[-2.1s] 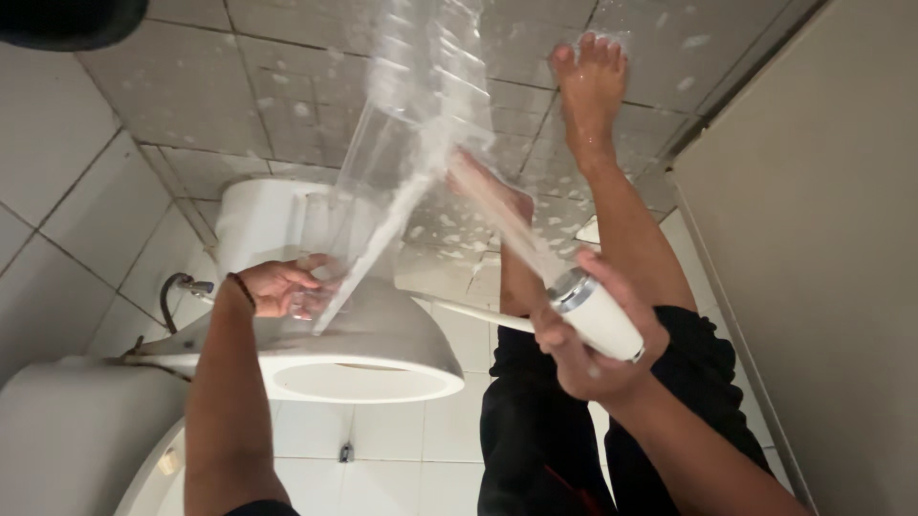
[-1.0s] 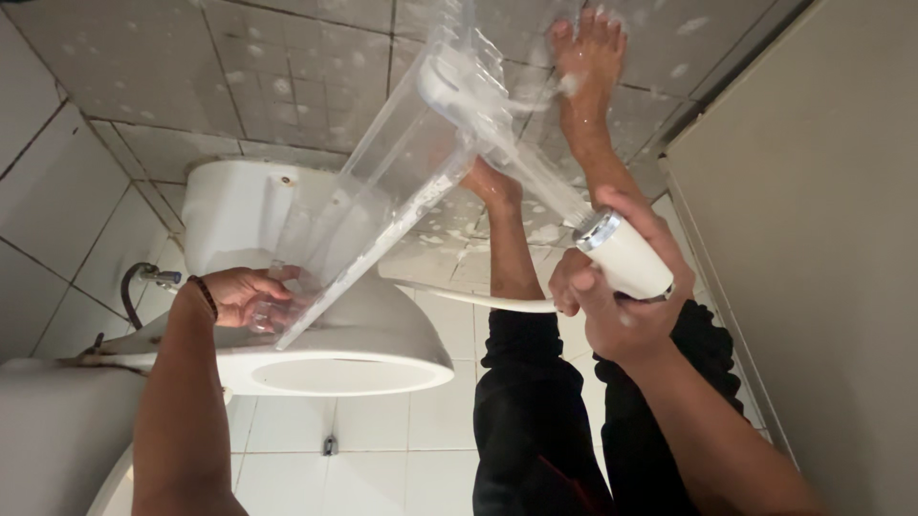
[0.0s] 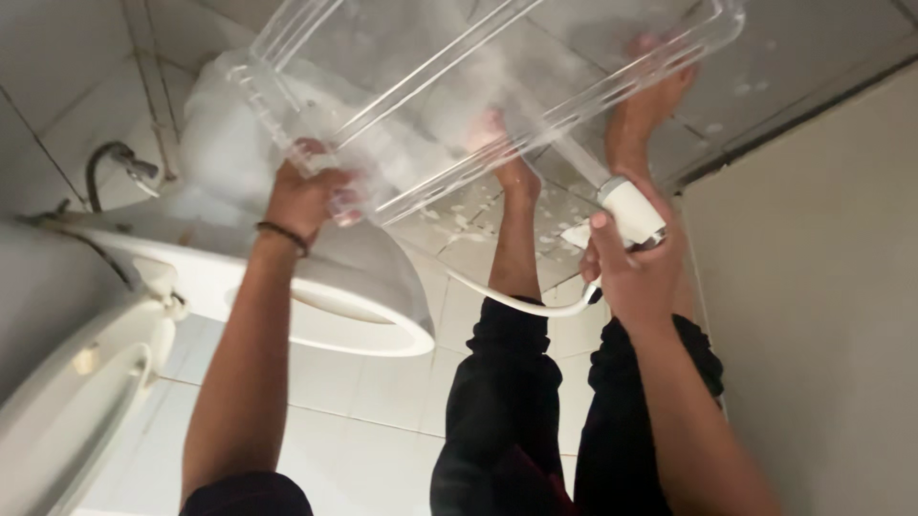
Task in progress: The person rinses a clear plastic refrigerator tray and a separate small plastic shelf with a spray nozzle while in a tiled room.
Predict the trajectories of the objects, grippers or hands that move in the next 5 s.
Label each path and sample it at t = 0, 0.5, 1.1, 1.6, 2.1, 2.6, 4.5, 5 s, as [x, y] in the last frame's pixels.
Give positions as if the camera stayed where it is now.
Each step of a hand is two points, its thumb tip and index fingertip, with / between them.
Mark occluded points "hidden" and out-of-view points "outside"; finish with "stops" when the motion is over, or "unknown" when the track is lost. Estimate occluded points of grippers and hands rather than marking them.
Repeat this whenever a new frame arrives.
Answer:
clear plastic refrigerator tray: [480, 79] [373, 58] [322, 155] [275, 209] [330, 206] [393, 66] hidden hidden
white spray nozzle: [631, 214] [566, 195] [570, 170] [576, 126] [603, 107] [583, 156] [553, 180] [549, 157]
left hand: [346, 179]/[332, 154] [320, 181]/[287, 163] [146, 247]/[97, 236] [157, 303]/[94, 314] [234, 295]/[203, 305] [321, 189]/[291, 178] unknown
right hand: [596, 209]/[614, 172] [545, 199]/[545, 203] [546, 176]/[552, 168] [547, 130]/[565, 111] [579, 120]/[612, 84] [559, 166]/[584, 154] [536, 189]/[554, 175] [530, 175]/[559, 174]

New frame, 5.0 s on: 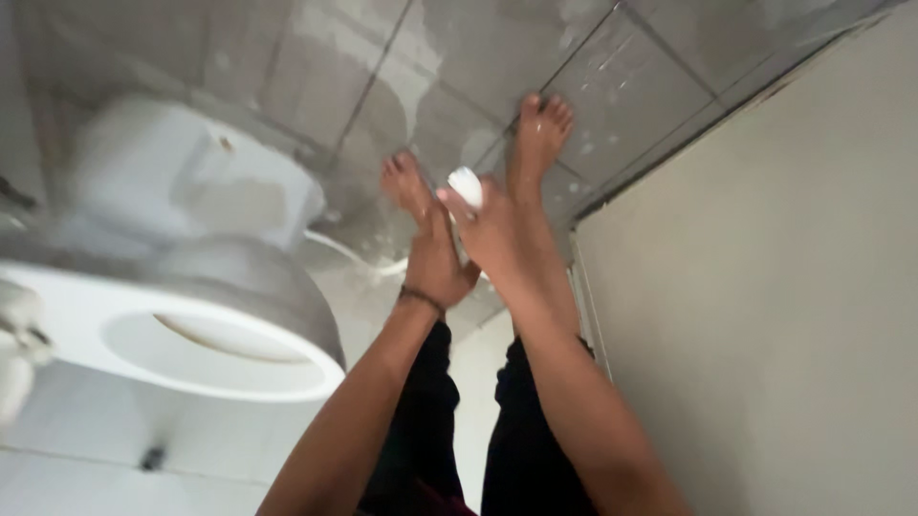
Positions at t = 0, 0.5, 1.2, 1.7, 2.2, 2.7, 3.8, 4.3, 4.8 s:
white spray nozzle: [465, 188] [453, 268] [442, 255] [429, 231] [419, 219] [422, 215] [457, 227] [448, 218] [442, 226]
left hand: [475, 255]/[455, 204] [474, 287]/[456, 283] [437, 271]/[472, 276] [427, 247]/[460, 259] [423, 235]/[461, 240] [413, 229]/[447, 215] [468, 241]/[448, 232] [460, 239]/[455, 230] [450, 240]/[445, 224]
right hand: [447, 202]/[474, 205] [422, 172]/[412, 201] [451, 169]/[447, 175] [424, 163]/[430, 173] [407, 175]/[400, 191] [403, 224]/[405, 205] [404, 155]/[415, 176] [400, 190]/[396, 176] [455, 200]/[443, 190]

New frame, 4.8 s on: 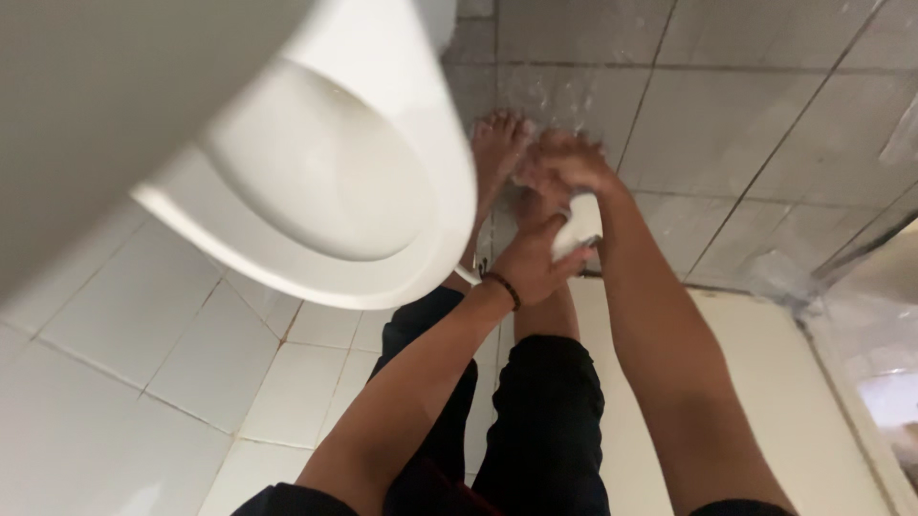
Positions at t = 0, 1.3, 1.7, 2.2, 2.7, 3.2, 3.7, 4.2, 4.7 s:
white spray nozzle: [579, 224] outside outside outside hidden hidden hidden hidden hidden
left hand: [591, 248]/[571, 219] outside [17, 196]/outside [17, 146]/outside [213, 221]/[156, 175] [419, 270]/[383, 193] outside outside outside
right hand: [529, 176]/[525, 156] [649, 257]/[667, 266] [701, 237]/[716, 260] [663, 267]/[678, 271] [594, 285]/[674, 237] [625, 320]/[620, 326] [657, 335]/[664, 343] [671, 359]/[663, 351] [638, 345]/[628, 335]

